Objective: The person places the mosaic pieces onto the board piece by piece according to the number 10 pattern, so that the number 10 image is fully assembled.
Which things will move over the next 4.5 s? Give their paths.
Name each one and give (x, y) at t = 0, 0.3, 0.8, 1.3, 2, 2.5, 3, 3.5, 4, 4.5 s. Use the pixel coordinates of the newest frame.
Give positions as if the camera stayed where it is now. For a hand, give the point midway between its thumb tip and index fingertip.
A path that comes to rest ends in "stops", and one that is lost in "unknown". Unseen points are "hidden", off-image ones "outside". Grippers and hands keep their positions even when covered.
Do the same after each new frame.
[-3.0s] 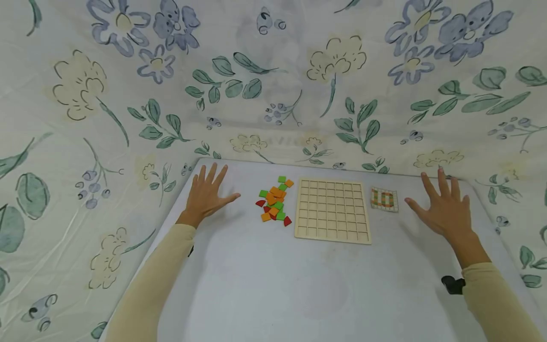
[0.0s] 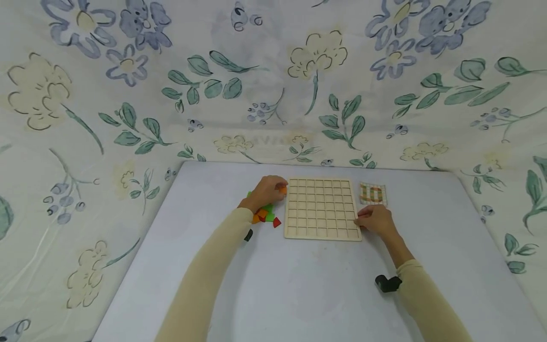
orange square tile: (283, 190) (303, 189) (324, 190) (329, 191) stops
red quarter-circle tile: (248, 205) (248, 205) (248, 205) (248, 205) (248, 205) (248, 205) (249, 205) (249, 203) (256, 197) (299, 190)
left hand: (272, 190) (292, 187) (312, 187) (318, 187) (304, 181) (243, 194) (238, 205) (240, 206) (247, 199) (287, 192)

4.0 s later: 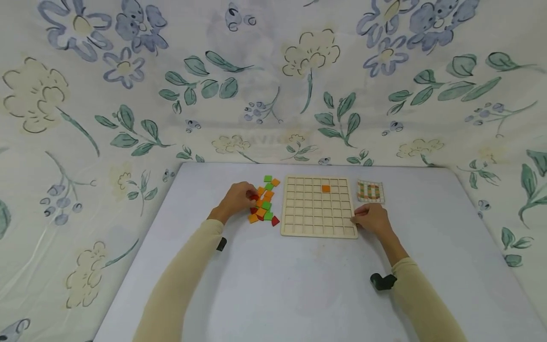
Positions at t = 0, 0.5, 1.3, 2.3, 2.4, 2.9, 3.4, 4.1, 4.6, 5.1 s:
red quarter-circle tile: (254, 197) (296, 189) (332, 190) stops
green square tile: (250, 195) (250, 195) (250, 195) (250, 195) (250, 195) (250, 194) (250, 193) (250, 195) (269, 186) (314, 188)
left hand: (245, 198) (285, 191) (318, 192) (322, 190) (321, 190) (275, 178) (242, 192) (239, 196) (259, 187) (302, 188)

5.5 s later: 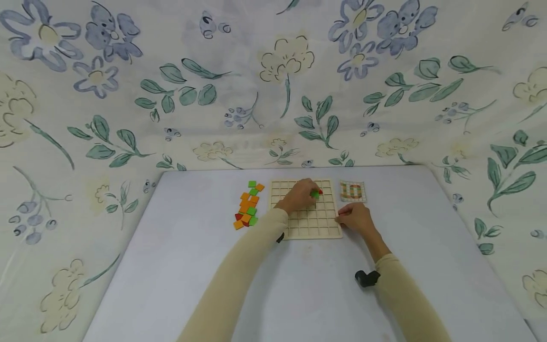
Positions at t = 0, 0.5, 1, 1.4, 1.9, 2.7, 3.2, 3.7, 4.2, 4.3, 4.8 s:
orange square tile: (245, 196) (245, 196) (245, 196) (245, 196) (245, 196) (244, 198) (245, 196) (270, 192) (307, 198) (310, 199) (319, 203)
left hand: (304, 195) (307, 197) (305, 202) (276, 191) (228, 200) (231, 198) (232, 198) (257, 193) (292, 199) (296, 201) (304, 204)

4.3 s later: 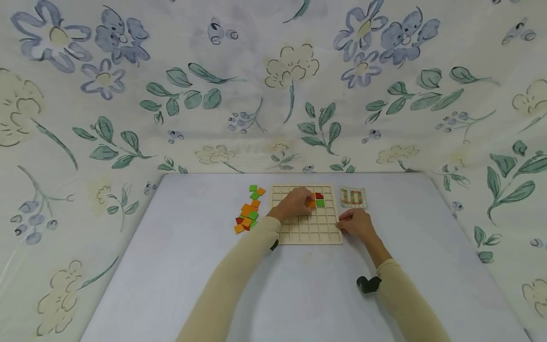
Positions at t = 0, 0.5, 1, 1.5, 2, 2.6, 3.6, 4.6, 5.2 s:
orange square tile: (311, 203) (320, 208) stops
green square tile: (253, 216) (253, 216) (253, 216) (253, 216) (253, 216) (255, 214) (258, 212) (305, 211) (320, 216)
left hand: (297, 205) (305, 208) (307, 210) (307, 209) (266, 193) (242, 213) (248, 214) (294, 211) (310, 216)

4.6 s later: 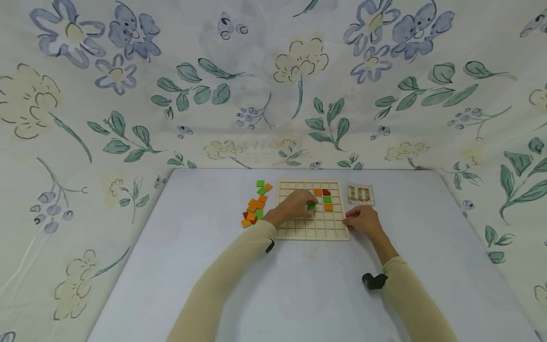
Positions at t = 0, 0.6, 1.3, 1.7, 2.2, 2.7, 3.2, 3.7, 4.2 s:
green square tile: (312, 207) (327, 212) stops
left hand: (301, 207) (317, 212) (319, 214) (318, 217) (291, 198) (240, 206) (234, 212) stops

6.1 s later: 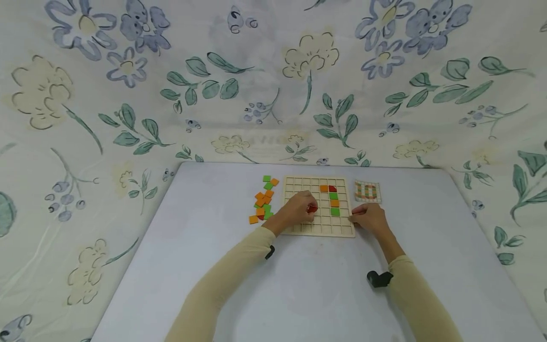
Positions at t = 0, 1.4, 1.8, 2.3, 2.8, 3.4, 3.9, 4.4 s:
red quarter-circle tile: (312, 209) (334, 219) stops
left hand: (300, 210) (325, 220) (324, 220) (322, 213) (312, 208) (254, 198) (249, 201) (258, 200)

